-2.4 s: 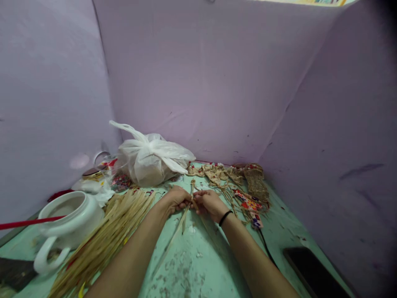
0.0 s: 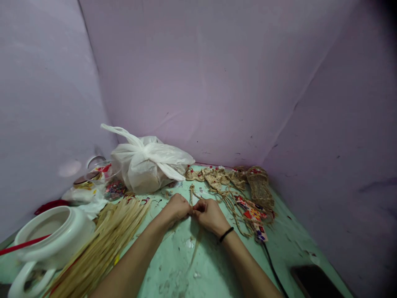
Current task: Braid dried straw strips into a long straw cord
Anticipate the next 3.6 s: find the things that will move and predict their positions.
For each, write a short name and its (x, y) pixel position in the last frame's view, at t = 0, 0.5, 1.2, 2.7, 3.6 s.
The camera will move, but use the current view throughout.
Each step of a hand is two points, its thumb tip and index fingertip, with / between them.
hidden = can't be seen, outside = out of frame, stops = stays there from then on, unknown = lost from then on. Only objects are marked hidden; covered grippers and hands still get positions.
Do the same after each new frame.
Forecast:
partly braided straw cord: (191, 209) (192, 212) (190, 210) (189, 210) (191, 200)
right hand: (193, 212)/(193, 215) (197, 219)/(196, 223) (191, 217)/(191, 223) (190, 211)/(193, 215) (195, 214)/(197, 214)

